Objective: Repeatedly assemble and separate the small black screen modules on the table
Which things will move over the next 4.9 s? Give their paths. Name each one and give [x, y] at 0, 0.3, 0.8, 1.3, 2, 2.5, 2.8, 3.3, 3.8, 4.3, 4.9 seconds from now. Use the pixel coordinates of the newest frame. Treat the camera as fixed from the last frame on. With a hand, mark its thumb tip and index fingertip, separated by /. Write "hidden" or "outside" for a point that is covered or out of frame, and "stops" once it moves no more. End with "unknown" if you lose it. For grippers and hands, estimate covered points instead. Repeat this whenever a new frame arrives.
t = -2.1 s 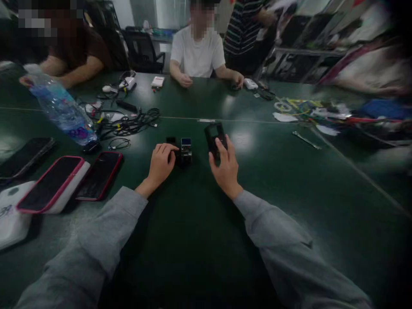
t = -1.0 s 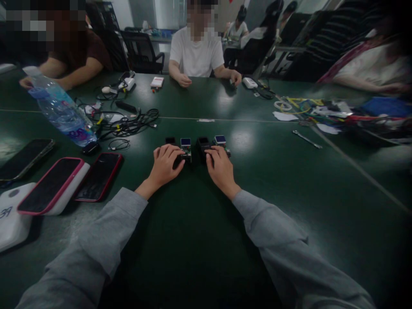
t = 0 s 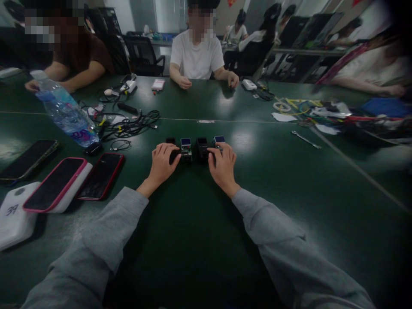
left hand: [180, 155]/[179, 150] [178, 157]/[179, 150] [183, 160]/[183, 152] [184, 161]/[185, 154] stops
right hand: [211, 155]/[208, 150] [213, 155]/[210, 150] [213, 155]/[211, 149] [209, 157]/[207, 153] [205, 159]/[205, 156] stops

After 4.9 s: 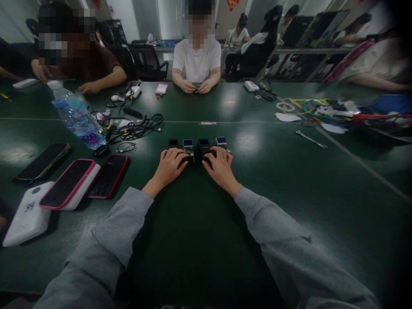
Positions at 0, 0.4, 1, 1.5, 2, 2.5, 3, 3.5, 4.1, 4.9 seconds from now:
black plastic device shell: [173, 144] [173, 144] [173, 144] [173, 144] [179, 151] stops
circuit board module with screen: [222, 145] [222, 145] [221, 148] [221, 148] [221, 148] [217, 148] [210, 148] stops
left hand: [186, 162]/[188, 156] [186, 162]/[188, 156] [187, 162]/[188, 154] [158, 148]/[135, 137] [170, 160]/[174, 152] stops
right hand: [205, 161]/[205, 157] [209, 157]/[210, 151] [218, 154]/[221, 142] [218, 155]/[221, 142] [217, 155]/[221, 142] [216, 153]/[215, 143] [206, 162]/[209, 144] [207, 162]/[210, 144] [216, 153]/[209, 145] [212, 157]/[210, 145]

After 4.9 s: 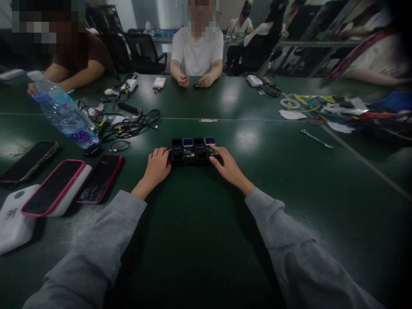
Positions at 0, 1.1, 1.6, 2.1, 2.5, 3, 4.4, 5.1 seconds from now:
black plastic device shell: [200, 151] [200, 151] [200, 151] [200, 151] [200, 151] [211, 155] hidden [196, 177]
circuit board module with screen: [211, 149] [250, 180] [312, 202] outside hidden hidden hidden hidden
right hand: [212, 158]/[210, 145] [251, 187]/[253, 180] unknown

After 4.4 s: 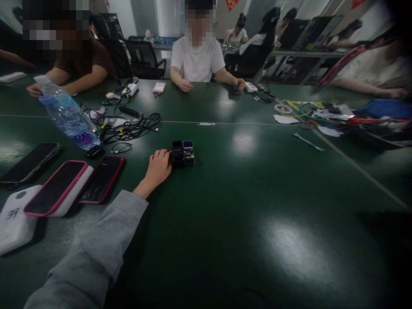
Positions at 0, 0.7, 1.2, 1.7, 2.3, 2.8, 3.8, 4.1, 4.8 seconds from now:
black plastic device shell: [177, 154] [177, 154] [177, 154] [177, 154] [177, 154] [179, 153] [178, 154] [182, 154] [222, 155]
black plastic device shell: hidden [195, 178] [180, 179] stops
circuit board module with screen: [188, 153] [188, 153] [188, 153] [188, 153] [188, 153] [198, 157] [328, 206] outside outside
left hand: [168, 162]/[171, 154] [168, 162]/[171, 154] [169, 162]/[171, 154] [167, 156]/[172, 153] [168, 156]/[171, 152] [170, 153]/[172, 150] [169, 154]/[171, 151] [172, 154]/[176, 150] [172, 153]/[179, 155]

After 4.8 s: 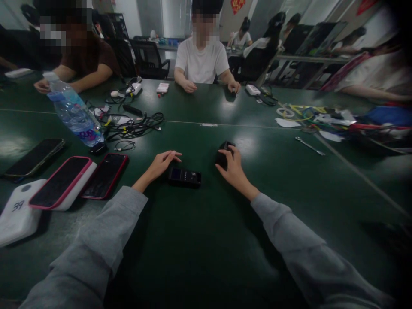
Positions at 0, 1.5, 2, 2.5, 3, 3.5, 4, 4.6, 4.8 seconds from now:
black plastic device shell: [224, 155] hidden hidden [353, 206] [198, 160] [187, 165] [187, 165] [195, 162] [196, 163]
black plastic device shell: [185, 177] [185, 177] [185, 177] [185, 177] [185, 177] [185, 177] [184, 177] [185, 166] [186, 166]
left hand: [175, 152]/[181, 154] [176, 153]/[181, 158] [176, 154]/[182, 159] [177, 155]/[182, 159] [173, 152]/[181, 152] [172, 150]/[180, 151] [171, 149]/[179, 151] [184, 167]/[180, 157] [192, 169]/[185, 155]

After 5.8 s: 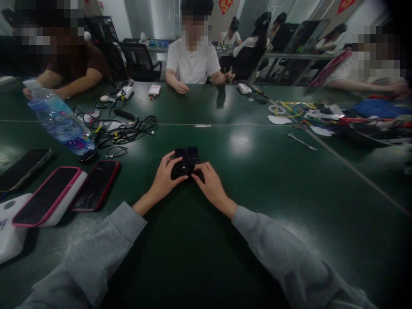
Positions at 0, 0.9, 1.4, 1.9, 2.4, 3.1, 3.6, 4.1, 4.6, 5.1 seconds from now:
black plastic device shell: [193, 160] [193, 160] [194, 161] [197, 159] [198, 159] [201, 159] [207, 159] [208, 158] [214, 159] [214, 159]
black plastic device shell: [180, 160] [180, 160] [180, 161] [180, 160] [179, 158] [159, 157] [165, 161] stops
left hand: [187, 178]/[182, 158] [185, 176]/[183, 172] [184, 176]/[182, 171] [184, 177]/[184, 172] [184, 176]/[183, 172] [165, 175]/[165, 170] [168, 177]/[168, 172] stops
right hand: [194, 175]/[194, 171] [194, 175]/[199, 170] [195, 175]/[201, 170] [196, 173]/[203, 168] [198, 173]/[203, 168] [200, 171]/[207, 166] [207, 168]/[214, 164] [206, 167]/[215, 165] [208, 169]/[219, 167] [207, 168]/[219, 153]

